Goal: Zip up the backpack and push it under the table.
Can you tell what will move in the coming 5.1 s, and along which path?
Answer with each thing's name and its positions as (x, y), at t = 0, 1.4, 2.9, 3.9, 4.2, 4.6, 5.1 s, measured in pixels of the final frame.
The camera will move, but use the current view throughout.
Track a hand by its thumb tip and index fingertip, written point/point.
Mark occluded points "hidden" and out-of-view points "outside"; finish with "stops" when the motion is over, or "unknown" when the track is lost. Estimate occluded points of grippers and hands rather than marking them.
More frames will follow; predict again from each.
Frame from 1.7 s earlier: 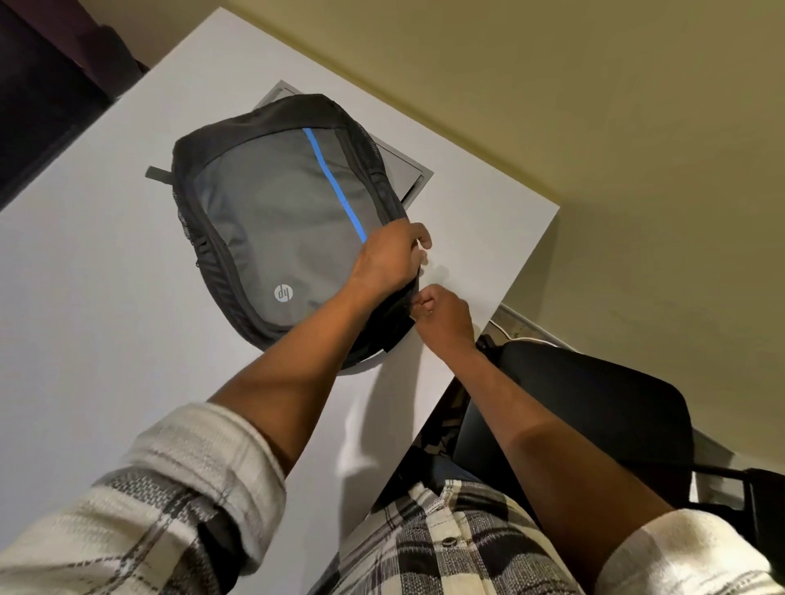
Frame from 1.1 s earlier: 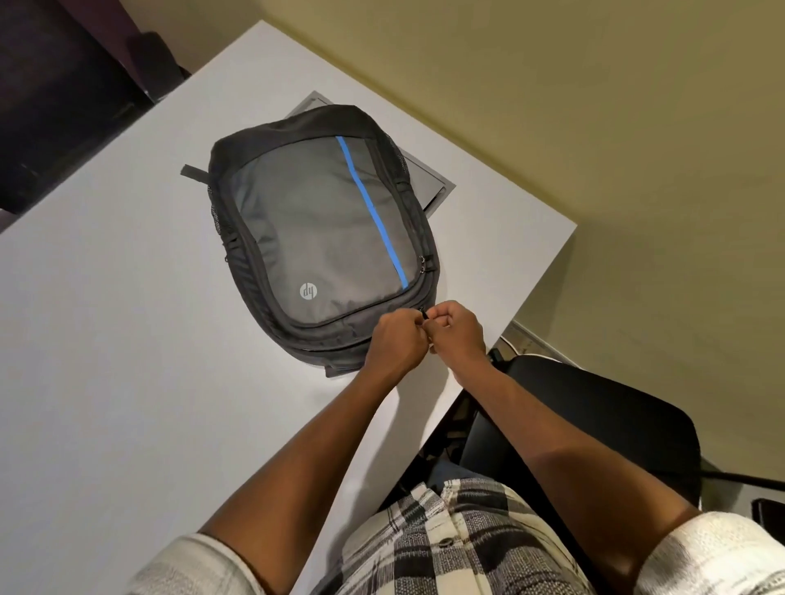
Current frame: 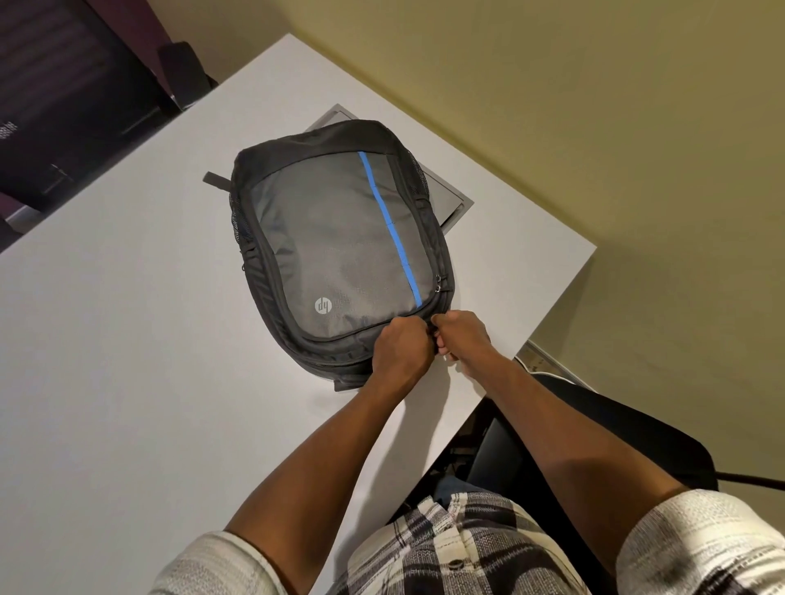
black and grey HP backpack with blue stripe: (341, 249) (342, 254) (357, 268) (356, 265) stops
left hand: (422, 335)/(422, 347) (329, 384)/(326, 405) (329, 393)/(323, 407) (310, 382)/(302, 402) (287, 358)/(279, 378) (256, 326)/(259, 337) (281, 313)/(271, 308)
right hand: (436, 322)/(436, 333) (436, 320)/(436, 336) (411, 366)/(409, 383) (364, 388)/(368, 379) (366, 382)/(369, 378) (367, 379)/(370, 378) (376, 380)/(378, 374)

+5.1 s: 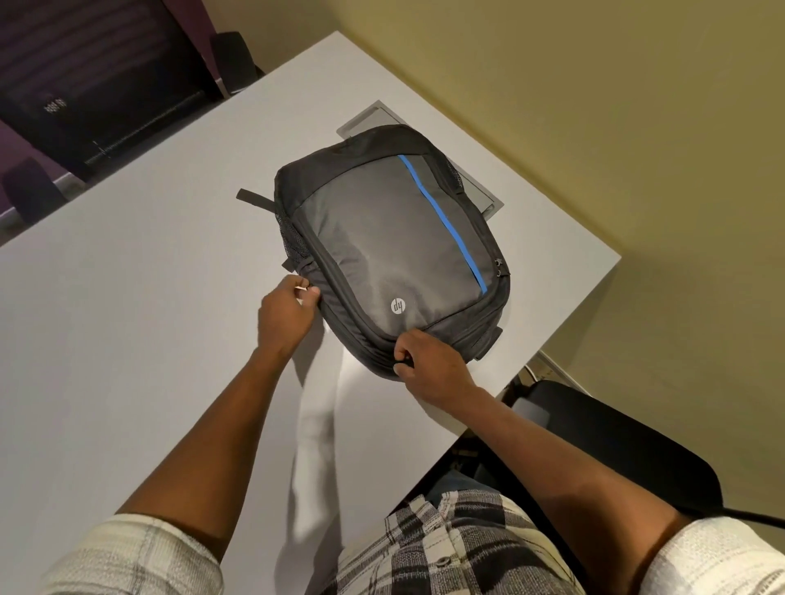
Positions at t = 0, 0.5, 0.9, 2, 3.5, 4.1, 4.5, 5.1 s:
black and grey HP backpack with blue stripe: (391, 245) (396, 247) (419, 220) (438, 170) (442, 176) (439, 186) stops
left hand: (317, 290)/(306, 285) (369, 301)/(326, 258) (397, 281)/(360, 237) (436, 233)/(391, 203) (393, 217)/(393, 243) (388, 306)/(369, 289) (372, 396)/(359, 356) (520, 564)/(511, 493)
right hand: (402, 362)/(404, 356) (452, 342)/(487, 299) (482, 312)/(509, 270) (515, 246)/(539, 206) (513, 248)/(541, 247) (523, 300)/(563, 294) (538, 392)/(555, 359) (644, 520)/(644, 479)

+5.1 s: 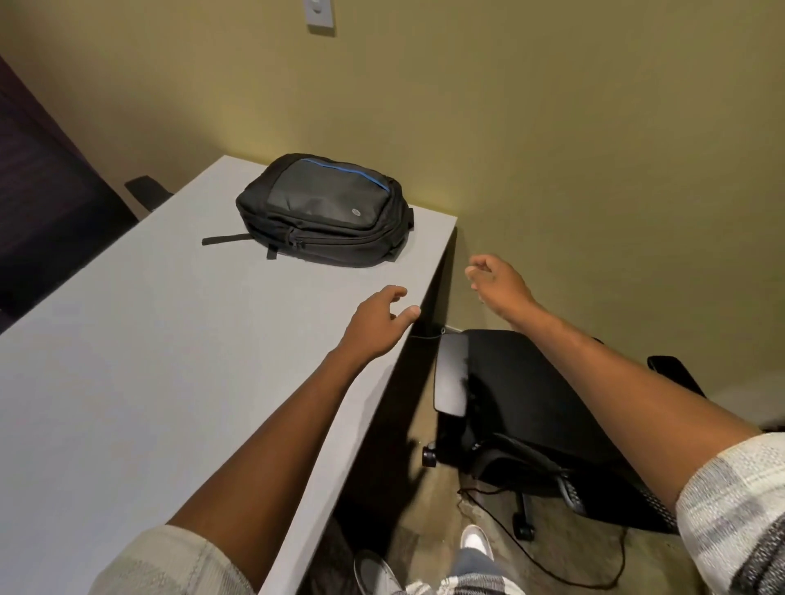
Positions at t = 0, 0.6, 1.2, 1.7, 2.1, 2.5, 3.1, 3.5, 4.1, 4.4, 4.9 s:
black mesh-back office chair: (546, 423) (546, 423) (546, 423) outside outside outside (709, 532) (716, 513) (723, 542) (733, 591) outside
left hand: (416, 308)/(404, 290) (544, 350)/(532, 340) (533, 447)/(513, 409) (572, 562)/(551, 503) (648, 581)/(615, 509) (704, 574)/(667, 503) (662, 493)/(640, 501) (647, 476)/(617, 491) (671, 536)/(636, 551) (681, 592)/outside outside
right hand: (468, 268)/(469, 262) (533, 302)/(524, 300) (555, 397)/(547, 395) (615, 559)/(621, 552) outside outside outside outside/(766, 486) outside outside outside

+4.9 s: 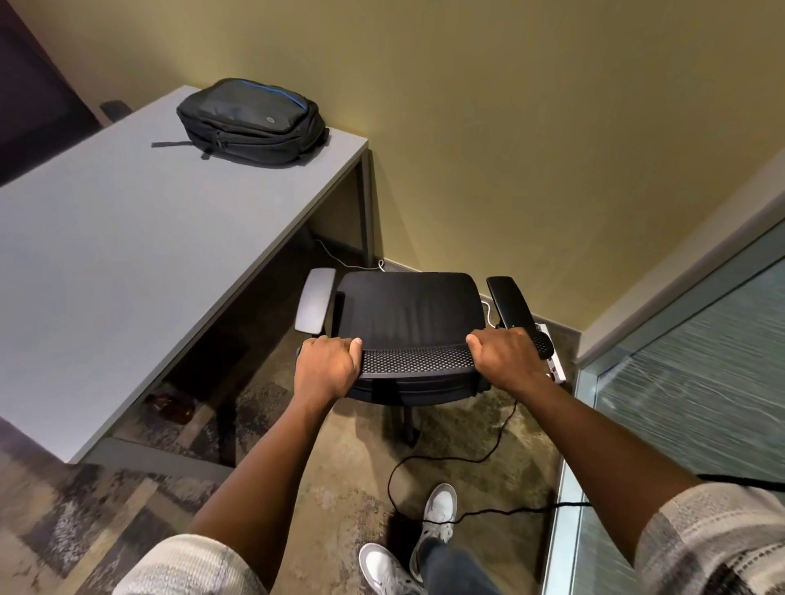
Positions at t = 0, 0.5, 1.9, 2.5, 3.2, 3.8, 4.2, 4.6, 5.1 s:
black mesh-back office chair: (410, 350) (373, 376) (346, 308) (329, 267) (304, 240) (313, 221) stops
left hand: (355, 339)/(345, 365) (315, 375)/(303, 405) (296, 325)/(299, 347) (280, 279)/(288, 307) (262, 255)/(273, 277) (265, 233)/(278, 252) (247, 231)/(259, 253) (235, 237)/(245, 260) (292, 197)/(300, 216)
right hand: (472, 333)/(478, 348) (440, 351)/(450, 366) (394, 269)/(403, 279) (362, 224)/(370, 235) (333, 192)/(340, 204) (323, 172)/(332, 183) (312, 171)/(325, 182) (306, 174)/(321, 184) (308, 187)/(313, 197)

